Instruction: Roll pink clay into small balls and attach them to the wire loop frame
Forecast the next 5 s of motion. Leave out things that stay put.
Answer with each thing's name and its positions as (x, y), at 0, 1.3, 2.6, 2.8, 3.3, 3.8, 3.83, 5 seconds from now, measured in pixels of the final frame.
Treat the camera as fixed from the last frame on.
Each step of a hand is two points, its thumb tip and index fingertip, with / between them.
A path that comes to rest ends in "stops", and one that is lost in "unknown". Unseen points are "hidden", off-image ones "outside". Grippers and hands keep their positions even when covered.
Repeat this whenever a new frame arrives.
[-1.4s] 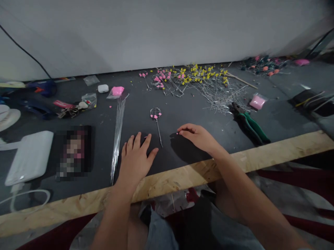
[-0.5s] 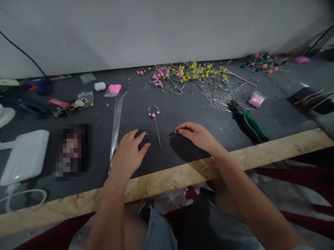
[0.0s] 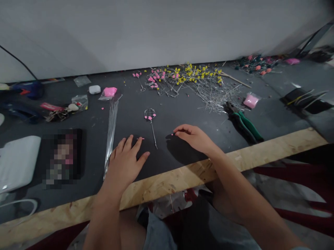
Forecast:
small piece of pink clay: (142, 138) (140, 138) (139, 137) (138, 138) (145, 137) (146, 136) (146, 136) (154, 141)
left hand: (146, 151)/(141, 138) (141, 146)/(137, 137) (139, 142)/(138, 137) (138, 142)/(137, 137) (146, 139)/(144, 137) (147, 137)/(144, 135) (146, 137)/(144, 135) (151, 140)/(147, 131)
right hand: (177, 133)/(174, 134) (177, 133)/(173, 134) (177, 133)/(174, 134) (177, 133)/(173, 133) (177, 132)/(174, 133) (177, 132)/(173, 133) (177, 132)/(173, 133) (157, 142)/(156, 141)

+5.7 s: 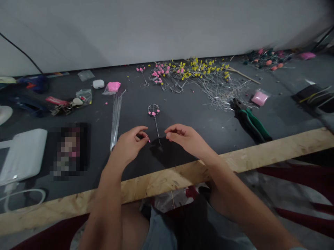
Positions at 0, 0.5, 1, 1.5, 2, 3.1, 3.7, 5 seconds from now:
left hand: (148, 138)/(148, 130) (147, 140)/(145, 134) (145, 141)/(144, 134) (152, 144)/(148, 133) (144, 137)/(148, 133) (146, 137)/(148, 134) stops

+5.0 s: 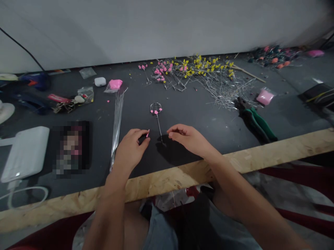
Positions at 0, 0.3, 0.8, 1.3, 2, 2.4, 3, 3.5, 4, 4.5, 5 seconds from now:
left hand: (149, 138)/(150, 133) (147, 135)/(150, 134) (147, 135)/(150, 134) (141, 145)/(149, 134) (145, 137)/(147, 135) (142, 139)/(150, 134) (147, 136)/(151, 132) stops

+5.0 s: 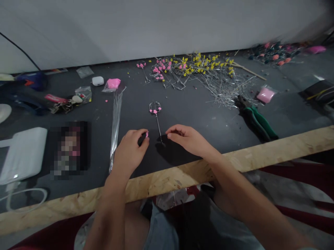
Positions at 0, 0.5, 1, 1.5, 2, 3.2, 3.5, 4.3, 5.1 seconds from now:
left hand: (148, 138)/(148, 132) (149, 139)/(150, 132) (148, 138)/(148, 133) (148, 139)/(148, 131) (148, 140)/(147, 132) (144, 145)/(148, 138) (145, 144)/(147, 135) (147, 143)/(148, 134) (149, 140)/(147, 130)

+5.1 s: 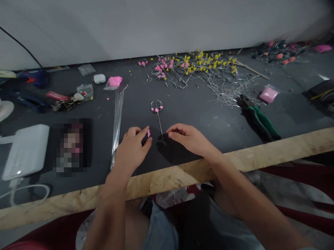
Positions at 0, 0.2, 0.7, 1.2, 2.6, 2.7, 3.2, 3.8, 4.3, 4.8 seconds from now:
small piece of pink clay: (149, 133) (149, 133) (149, 134) (149, 135) (152, 132) (157, 133) (166, 138) stops
left hand: (150, 138)/(149, 129) (150, 142)/(151, 132) (150, 141)/(149, 131) (149, 139)/(148, 130) (152, 134)/(152, 132) (155, 135)/(155, 132) (164, 140)/(168, 137) stops

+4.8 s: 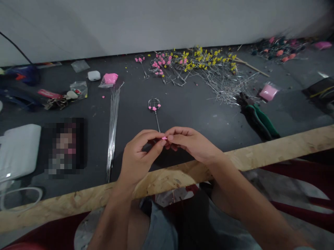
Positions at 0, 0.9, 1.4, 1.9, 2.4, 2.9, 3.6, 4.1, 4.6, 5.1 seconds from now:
small piece of pink clay: (164, 138) (160, 138) hidden hidden hidden hidden hidden (138, 130) (136, 130) (138, 127)
left hand: (163, 142)/(166, 137) (159, 139)/(161, 136) (144, 131)/(143, 128) (144, 129)/(144, 129) (143, 130)/(145, 125) (155, 149)/(146, 133) (152, 140)/(141, 126) (148, 141)/(135, 129) (146, 141)/(133, 130) (147, 136)/(135, 125)
right hand: (167, 137)/(165, 141) (168, 134)/(166, 139) (188, 118)/(185, 120) (190, 123)/(187, 125) (187, 122)/(184, 124) (197, 122)/(192, 124) (196, 117)/(190, 119) (197, 119)/(192, 122) stops

